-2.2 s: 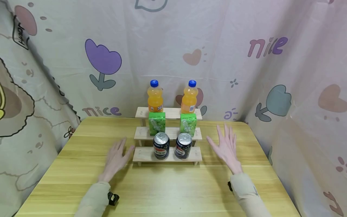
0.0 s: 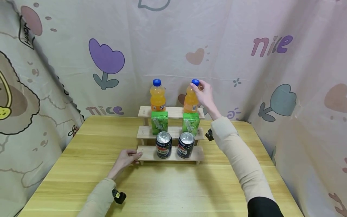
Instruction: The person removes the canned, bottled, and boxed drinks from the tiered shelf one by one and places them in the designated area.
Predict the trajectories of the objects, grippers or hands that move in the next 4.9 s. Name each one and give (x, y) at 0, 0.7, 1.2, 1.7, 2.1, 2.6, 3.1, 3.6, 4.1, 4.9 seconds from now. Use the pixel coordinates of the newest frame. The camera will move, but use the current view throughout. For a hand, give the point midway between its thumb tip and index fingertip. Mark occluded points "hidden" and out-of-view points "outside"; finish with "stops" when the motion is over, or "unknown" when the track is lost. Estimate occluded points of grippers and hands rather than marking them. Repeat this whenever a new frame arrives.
orange soda bottle with blue cap: (191, 98) (214, 101) (232, 114) (235, 127) (233, 129) stops
orange soda bottle with blue cap: (158, 97) (158, 97) (158, 97) (158, 97) (158, 97) (158, 97) (158, 97) (158, 97) (158, 98) (183, 88)
right hand: (189, 82) (215, 86) (235, 101) (237, 116) (235, 120) (231, 107) (200, 86) (164, 81) (150, 85) (182, 72)

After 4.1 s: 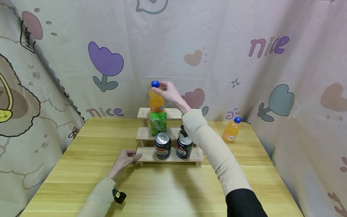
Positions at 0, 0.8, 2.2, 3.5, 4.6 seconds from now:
orange soda bottle with blue cap: (157, 99) (181, 89) (214, 127) stops
green drink carton: (189, 124) (189, 124) (189, 124) (189, 125) (229, 135)
right hand: (149, 86) (180, 74) (215, 118) (188, 118) (234, 129)

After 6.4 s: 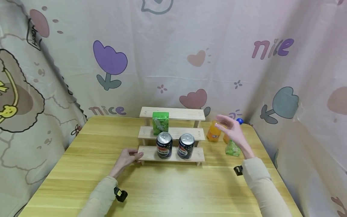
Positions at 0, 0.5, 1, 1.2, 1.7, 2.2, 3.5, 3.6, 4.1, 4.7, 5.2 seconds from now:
green drink carton: (160, 123) (160, 123) (160, 123) (160, 123) (164, 121) (196, 118) (216, 141) stops
right hand: (213, 121) (179, 115) (162, 117) (159, 117) (163, 115) (198, 113) (217, 136) (217, 136) (219, 133) (195, 136) (181, 141)

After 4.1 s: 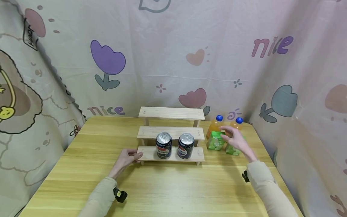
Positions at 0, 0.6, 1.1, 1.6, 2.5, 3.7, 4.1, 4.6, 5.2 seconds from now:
black Pepsi can: (185, 146) (185, 146) (185, 146) (194, 148) (236, 155) (238, 156) stops
right hand: (218, 133) (194, 136) (180, 141) (191, 141) (237, 149) (214, 138) (183, 139) (162, 140) (157, 140)

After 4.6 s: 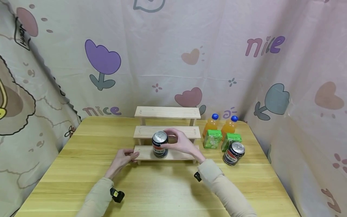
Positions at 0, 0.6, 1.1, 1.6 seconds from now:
black Pepsi can: (160, 144) (160, 144) (179, 145) (205, 146)
right hand: (158, 139) (153, 139) (174, 140) (203, 140)

